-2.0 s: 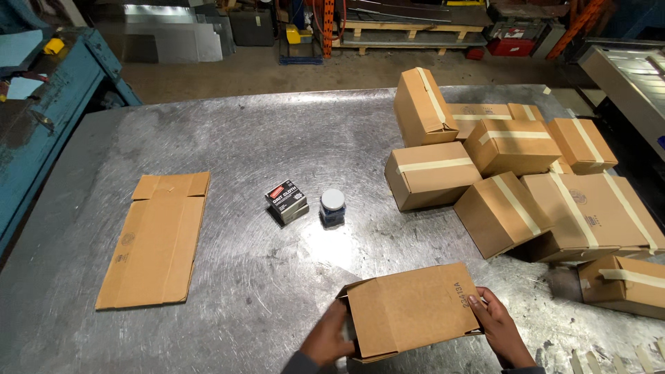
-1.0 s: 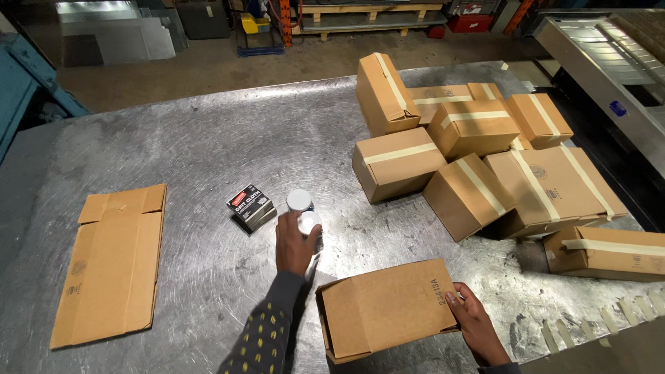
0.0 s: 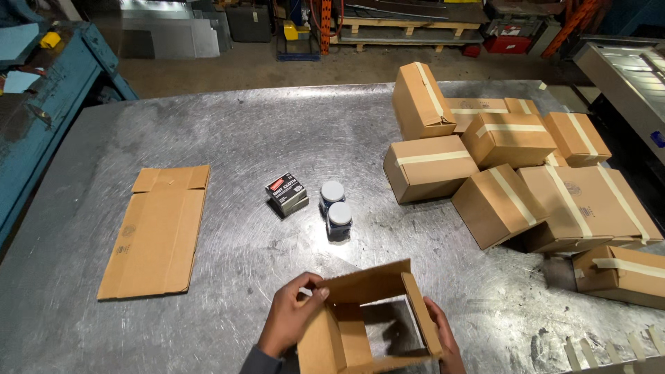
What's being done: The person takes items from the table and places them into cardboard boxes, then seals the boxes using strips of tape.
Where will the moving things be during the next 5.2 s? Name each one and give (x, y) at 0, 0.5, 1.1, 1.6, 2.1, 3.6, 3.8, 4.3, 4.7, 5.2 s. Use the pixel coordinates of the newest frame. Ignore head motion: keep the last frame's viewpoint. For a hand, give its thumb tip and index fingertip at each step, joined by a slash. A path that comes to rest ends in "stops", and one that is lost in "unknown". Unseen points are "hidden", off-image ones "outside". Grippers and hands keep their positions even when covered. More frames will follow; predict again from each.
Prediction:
long cardboard box with printed code: (370, 320) (381, 325) (400, 319) (360, 316) (335, 328) (136, 239) (133, 229) stops
small cardboard box: (499, 206) (499, 206) (499, 206) (499, 206) (499, 206) (499, 206) (499, 206) (499, 206) (499, 208) (461, 280)
strip of masking tape: (512, 196) (512, 196) (512, 196) (512, 196) (512, 196) (512, 196) (512, 196) (512, 196) (509, 191) (471, 266)
left hand: (325, 289)/(326, 288) (332, 303)/(349, 314) (337, 321)/(350, 332) (325, 331)/(314, 313) (296, 332)/(286, 329) (160, 274)/(143, 284) (172, 286)/(156, 295) (337, 324)/(336, 311) (391, 339)/(395, 336) (411, 335)/(397, 317)
right hand: (431, 324)/(424, 298) (423, 332)/(412, 293) (465, 294)/(447, 303) (423, 276)/(417, 287) (374, 317)/(400, 298) (377, 346)/(373, 337) (387, 340)/(383, 334) (493, 280)/(507, 267) (482, 228)/(510, 198) (472, 316)/(477, 264)

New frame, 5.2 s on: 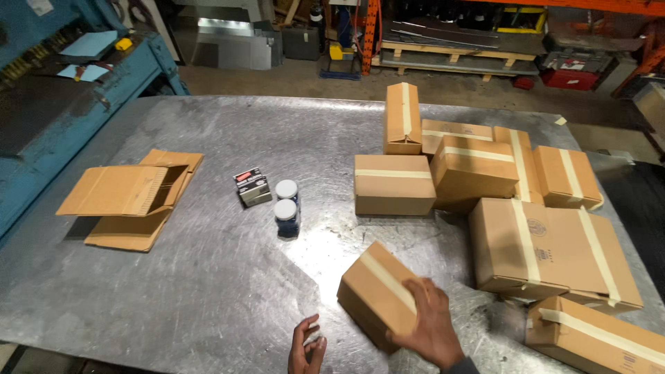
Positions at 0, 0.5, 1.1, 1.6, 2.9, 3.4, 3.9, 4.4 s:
small cardboard box: (381, 294) (330, 341) (329, 350) (332, 350) (308, 312) stops
strip of masking tape: (388, 280) (327, 337) (325, 347) (325, 348) (302, 309) (292, 306) (285, 308) (281, 311)
left hand: (321, 337)/(317, 318) (287, 344)/(288, 319) (291, 349)/(287, 330) (284, 338)/(291, 326) (264, 300)/(265, 303) (256, 304)/(256, 311) (251, 294)/(255, 294) (253, 310)/(259, 308)
right hand: (387, 334)/(403, 283) outside/(378, 322) (365, 356)/(379, 328) (371, 350)/(381, 327) (354, 305)/(351, 303) (313, 315)/(314, 297) (287, 319)/(296, 294) (279, 322)/(289, 293)

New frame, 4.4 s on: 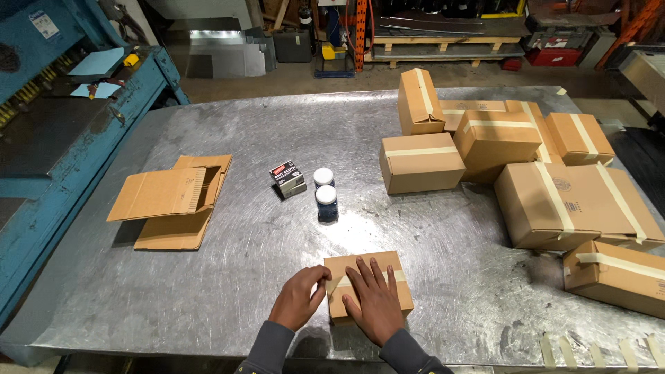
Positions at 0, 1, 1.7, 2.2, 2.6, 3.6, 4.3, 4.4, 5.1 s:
strip of masking tape: (354, 279) (417, 263) (511, 312) outside (545, 362) outside (528, 363) stops
left hand: (322, 285)/(328, 283) (360, 315)/(356, 279) (367, 309)/(367, 279) outside outside/(530, 364) (501, 373)/(515, 356) outside/(515, 365) outside/(502, 365) (345, 305)/(355, 300)
right hand: (344, 296)/(348, 269) (425, 253)/(417, 268) (496, 325)/(490, 303) outside (516, 365)/outside outside outside outside (413, 299)/(395, 293)

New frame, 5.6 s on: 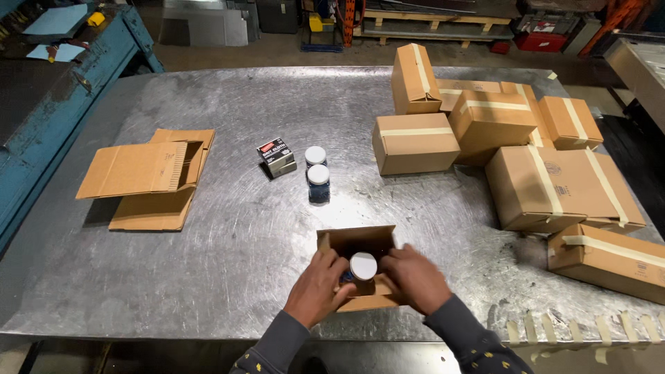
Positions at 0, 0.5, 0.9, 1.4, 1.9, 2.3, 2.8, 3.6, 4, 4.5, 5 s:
small cardboard box: (359, 268) (356, 277) (356, 275) (362, 272) (356, 267) (372, 280) (372, 271) (382, 273) (375, 272) (375, 263) (379, 259)
blue jar with white lid: (361, 268) (360, 268) (356, 265) (332, 194) (319, 202) stops
strip of masking tape: hidden hidden hidden hidden hidden hidden (375, 317) (375, 278) (368, 270) (397, 261) (462, 249)
left hand: (352, 289)/(342, 275) (355, 300)/(324, 245) (350, 299)/(322, 238) (348, 302)/(321, 242) (340, 285)/(317, 242) (308, 291)/(313, 260) (324, 277)/(325, 260) (326, 272)/(328, 270) (337, 253)/(343, 252) (380, 293)/(364, 243) (357, 300)/(367, 263)
right hand: (383, 278)/(389, 278) (367, 292)/(366, 252) (366, 281)/(364, 245) (337, 206)/(336, 176) (325, 202)/(330, 184) (416, 230)/(399, 232) (411, 281)/(411, 264) (376, 296)/(385, 265) (356, 290)/(373, 250) (401, 253)/(387, 247) (493, 246)/(476, 235)

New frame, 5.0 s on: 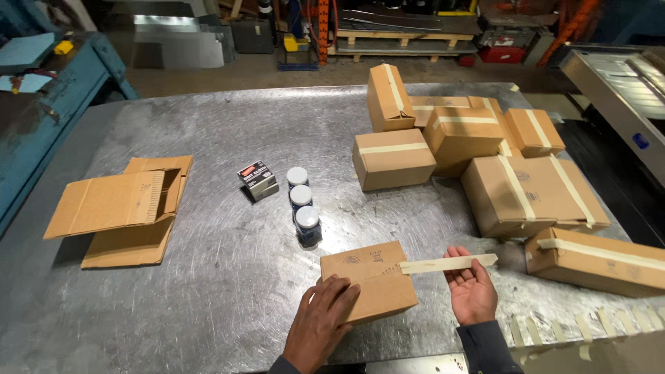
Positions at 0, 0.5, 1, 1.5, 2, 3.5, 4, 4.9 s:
small cardboard box: (368, 283) (366, 280) (350, 287) stops
strip of masking tape: (448, 264) (533, 297) (472, 370) outside outside outside outside outside
left hand: (348, 328)/(356, 290) (345, 320)/(357, 285) outside outside outside outside outside outside
right hand: (477, 261)/(460, 250) (558, 304)/(543, 282) (452, 372)/(441, 359) outside outside unknown

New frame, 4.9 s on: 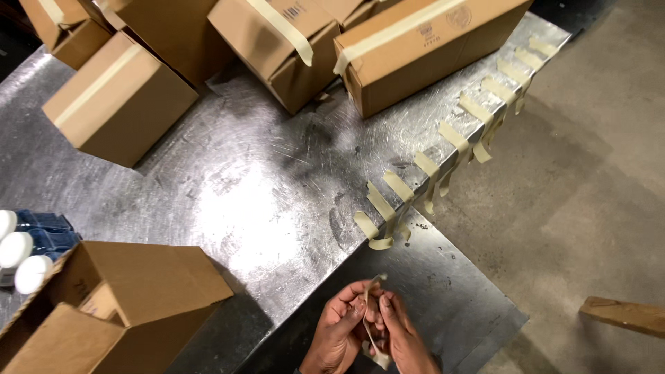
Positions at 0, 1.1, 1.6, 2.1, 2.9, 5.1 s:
small cardboard box: (109, 312) (109, 312) (109, 312) (109, 312) (90, 343) outside
strip of masking tape: (371, 322) (362, 268) (358, 267) (358, 248) hidden hidden
left hand: (364, 304)/(377, 284) (352, 244)/(349, 240) (336, 230)/(325, 201) outside outside outside
right hand: (384, 300)/(370, 300) (363, 270)/(366, 290) (377, 291)/(374, 301) (329, 327)/(331, 327) (112, 365)/(140, 345) unknown

